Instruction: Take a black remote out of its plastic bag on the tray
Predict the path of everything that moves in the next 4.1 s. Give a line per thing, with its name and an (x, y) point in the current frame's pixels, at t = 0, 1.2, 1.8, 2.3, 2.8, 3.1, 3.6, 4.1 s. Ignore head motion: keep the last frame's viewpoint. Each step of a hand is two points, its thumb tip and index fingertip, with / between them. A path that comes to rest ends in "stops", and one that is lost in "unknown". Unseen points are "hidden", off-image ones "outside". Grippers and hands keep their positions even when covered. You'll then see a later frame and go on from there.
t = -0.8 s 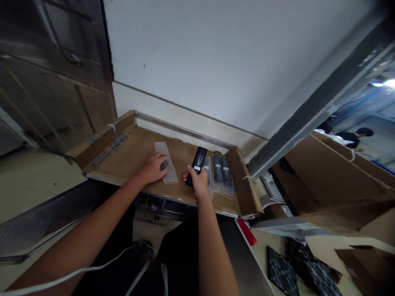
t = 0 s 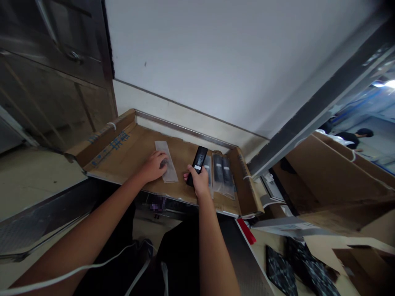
empty clear plastic bag: (166, 161) (160, 159) (133, 145) (126, 143) stops
black remote: (197, 164) (198, 165) (199, 165) (196, 164) (193, 165) (176, 160) (141, 146) (141, 145)
left hand: (165, 165)/(169, 160) (169, 178)/(174, 168) (151, 159)/(150, 150) (145, 159)/(147, 148) (186, 161)/(186, 160) (179, 154)/(178, 155) (148, 149)/(145, 143) (146, 146)/(142, 141)

